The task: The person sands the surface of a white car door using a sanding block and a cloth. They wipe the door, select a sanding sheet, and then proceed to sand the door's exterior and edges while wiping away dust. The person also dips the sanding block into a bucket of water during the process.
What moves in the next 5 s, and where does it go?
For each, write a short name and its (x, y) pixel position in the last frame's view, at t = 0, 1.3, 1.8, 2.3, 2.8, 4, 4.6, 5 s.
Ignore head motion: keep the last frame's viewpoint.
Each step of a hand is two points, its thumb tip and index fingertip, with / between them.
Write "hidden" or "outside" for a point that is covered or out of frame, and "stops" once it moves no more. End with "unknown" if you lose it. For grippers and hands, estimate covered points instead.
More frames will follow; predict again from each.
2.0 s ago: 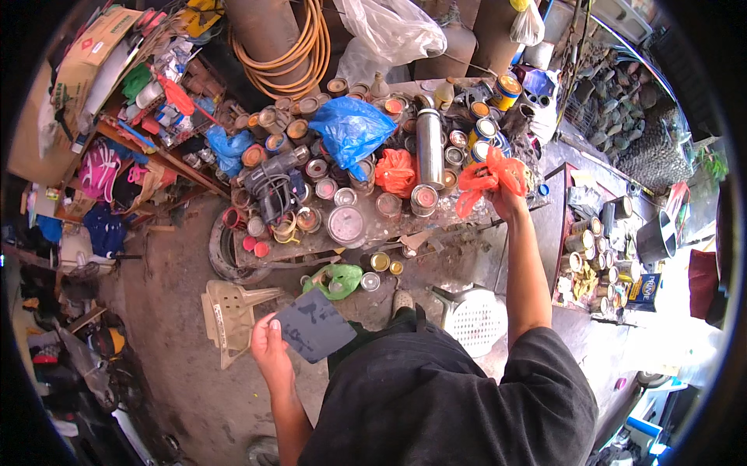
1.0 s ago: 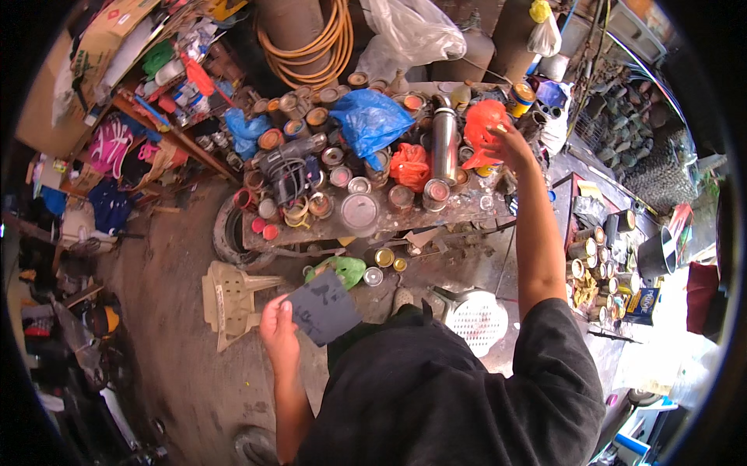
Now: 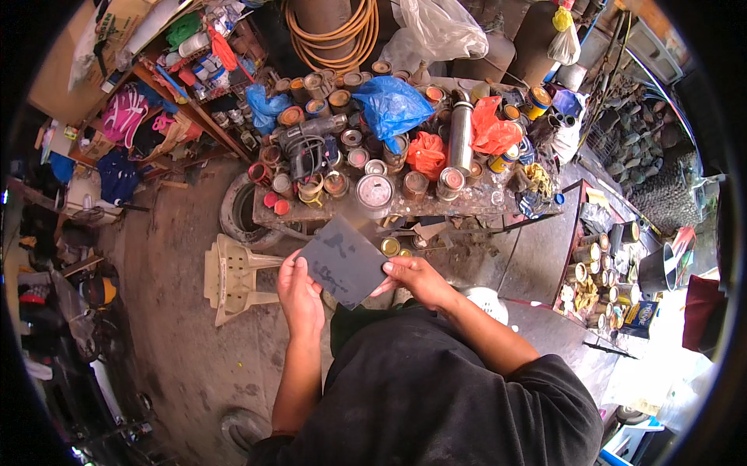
dark gray sandpaper sheet with yellow backing: (344, 262) (358, 278) (362, 298) (351, 323) (272, 368) (175, 423) (147, 436) (140, 450)
yellow-backed sandpaper piece: hidden hidden hidden hidden (293, 344) (153, 346) (144, 439) (135, 451)
left hand: (293, 260)/(302, 248) (330, 273)/(322, 256) (355, 284)/(351, 283) (344, 298)/(344, 298) (256, 347)/(256, 350) (175, 432)/(178, 432) (153, 445)/(154, 445) (142, 454)/(144, 454)
right hand: (385, 265)/(373, 274) (370, 254)/(375, 250) (366, 280)/(369, 275) (353, 294)/(352, 289) (265, 340)/(273, 326) (149, 341)/(150, 338) (137, 428)/(142, 430) (132, 447)/(134, 442)

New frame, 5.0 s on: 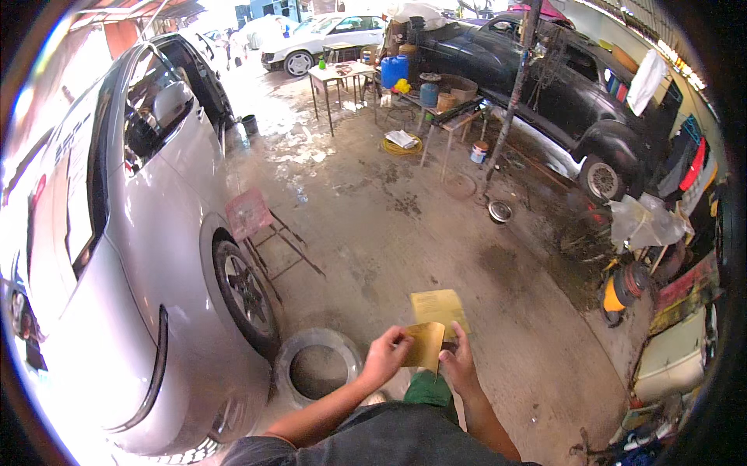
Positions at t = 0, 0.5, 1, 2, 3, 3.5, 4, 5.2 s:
dark gray sandpaper sheet with yellow backing: (423, 346) (417, 202) (365, 152) (310, 85) (286, 77) (271, 74) (252, 78) (246, 78)
yellow-backed sandpaper piece: (439, 312) (409, 177) (355, 142) (300, 85) (289, 74) (278, 74) (264, 81) (245, 90)
left hand: (412, 340)/(410, 338) (406, 196)/(409, 201) (356, 150)/(358, 155) (305, 87)/(304, 87) (284, 76)/(285, 76) (267, 74)/(267, 75) (248, 78)/(249, 79) (242, 80)/(242, 81)
right hand: (441, 354)/(455, 326) (413, 201)/(422, 182) (362, 145)/(363, 132) (307, 83)/(306, 78) (289, 73)/(292, 71) (280, 69)/(280, 70) (264, 77)/(265, 78) (246, 90)/(247, 93)

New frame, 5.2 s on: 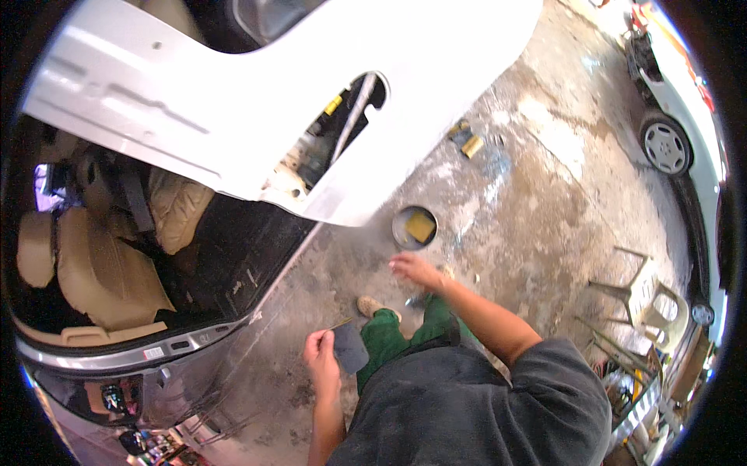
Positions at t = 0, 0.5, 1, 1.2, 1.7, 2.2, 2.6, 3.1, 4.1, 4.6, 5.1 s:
dark gray sandpaper sheet with yellow backing: (349, 348) (395, 286) (394, 294) (392, 293) (384, 293) (372, 284) (357, 270) (354, 257) (429, 286) (427, 290) (416, 292)
left hand: (326, 335)/(328, 335) (373, 262)/(374, 260) (375, 264)/(382, 264) (374, 264)/(381, 263) (365, 264)/(367, 264) (347, 258)/(348, 255) (327, 250)/(332, 247) (323, 244)/(327, 240) (410, 248)/(408, 246) (419, 237)/(414, 239) (416, 233)/(410, 236)
right hand: (393, 268)/(394, 265) (392, 264)/(394, 259) (392, 273)/(398, 268) (390, 272)/(396, 269) (399, 262)/(398, 273) (381, 280)/(388, 284) (368, 286)/(375, 291) (373, 283)/(372, 289) (425, 293)/(430, 285) (424, 296)/(424, 291) (417, 298)/(415, 293)

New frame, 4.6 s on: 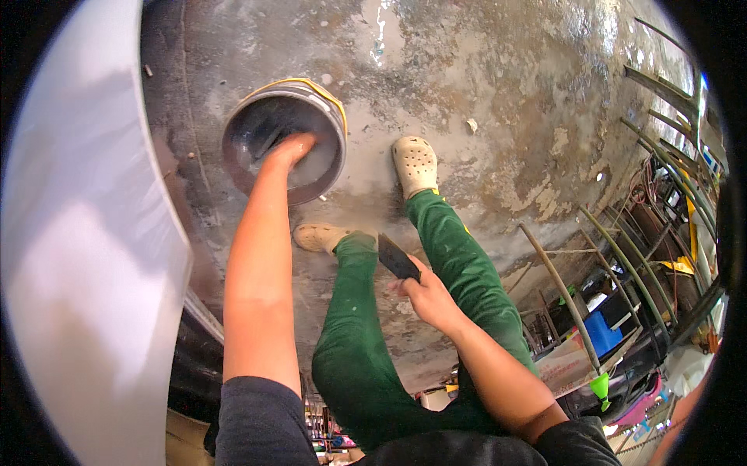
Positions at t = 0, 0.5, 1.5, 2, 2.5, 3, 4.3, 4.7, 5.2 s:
dark gray sandpaper sheet with yellow backing: (398, 259) (381, 269) (380, 233) (330, 107) (617, 33) (598, 228) hidden hidden hidden
light green cloth: hidden (301, 146) (244, 244) outside hidden hidden hidden hidden hidden
left hand: (309, 136)/(307, 138) (293, 148)/(290, 153) (191, 242)/(228, 210) outside unknown
right hand: (401, 283)/(393, 259) (389, 286)/(379, 267) (380, 249)/(374, 233) (291, 156)/(316, 94) (614, 77)/(594, 16) (598, 237)/(595, 223) unknown

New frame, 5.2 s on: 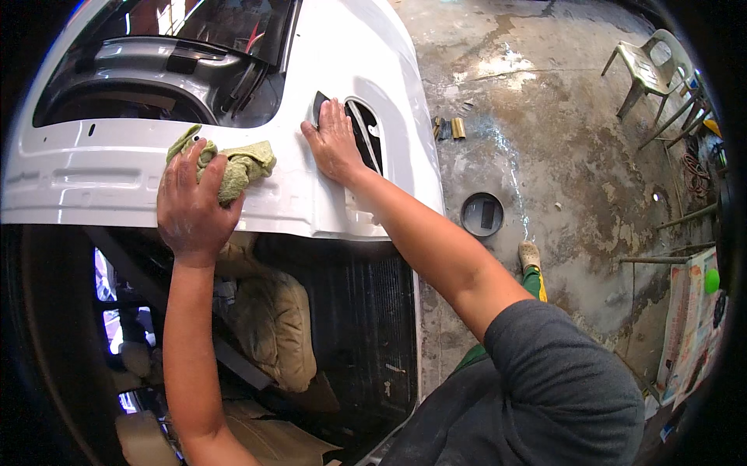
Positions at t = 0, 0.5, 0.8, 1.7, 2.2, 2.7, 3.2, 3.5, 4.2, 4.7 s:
dark gray sandpaper sheet with yellow backing: (322, 112) (315, 211) (316, 247) (323, 253) (324, 232) (310, 208) (315, 155) (300, 199) (311, 252) (311, 192)
right hand: (303, 131)/(328, 106) (301, 242)/(323, 192) (308, 281)/(323, 228) (318, 269)/(329, 223) (321, 255)/(333, 209) (313, 236)/(318, 187) (307, 200)/(318, 157) (302, 225)/(312, 178) (309, 268)/(316, 218) (311, 217)/(321, 172)

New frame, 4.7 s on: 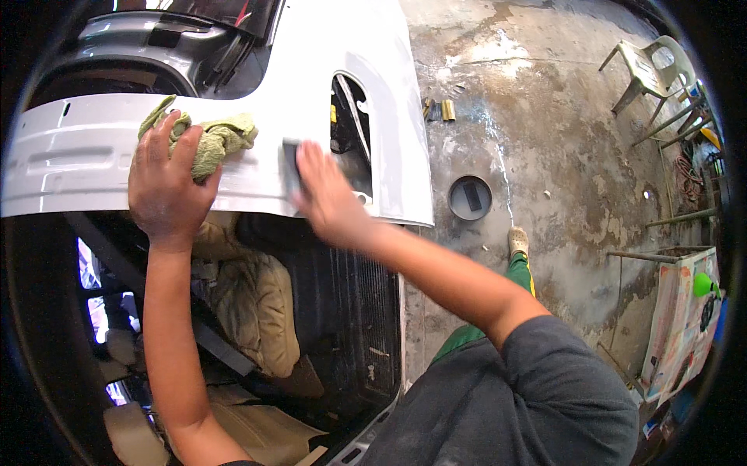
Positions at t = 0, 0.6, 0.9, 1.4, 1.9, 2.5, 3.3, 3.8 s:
dark gray sandpaper sheet with yellow backing: (293, 169) (285, 131) (299, 90) (304, 165) (477, 225) (563, 218) (541, 236) (339, 216)
light green cloth: (209, 140) (206, 146) (205, 140) (210, 140) (355, 191) (504, 299) (436, 258) (201, 132)
left hand: (201, 160)/(193, 127) (200, 163)/(192, 136) (199, 159)/(191, 132) (207, 159)/(195, 132) (373, 203)/(332, 191) (507, 298)/(501, 297) (453, 262)/(429, 240) (221, 142)/(207, 113)
right hand: (293, 196)/(305, 148) (278, 170)/(298, 125) (286, 115)/(311, 81) (287, 200)/(310, 151) (482, 226)/(480, 194) (561, 221)/(561, 210) (532, 221)/(526, 216) (337, 213)/(341, 202)

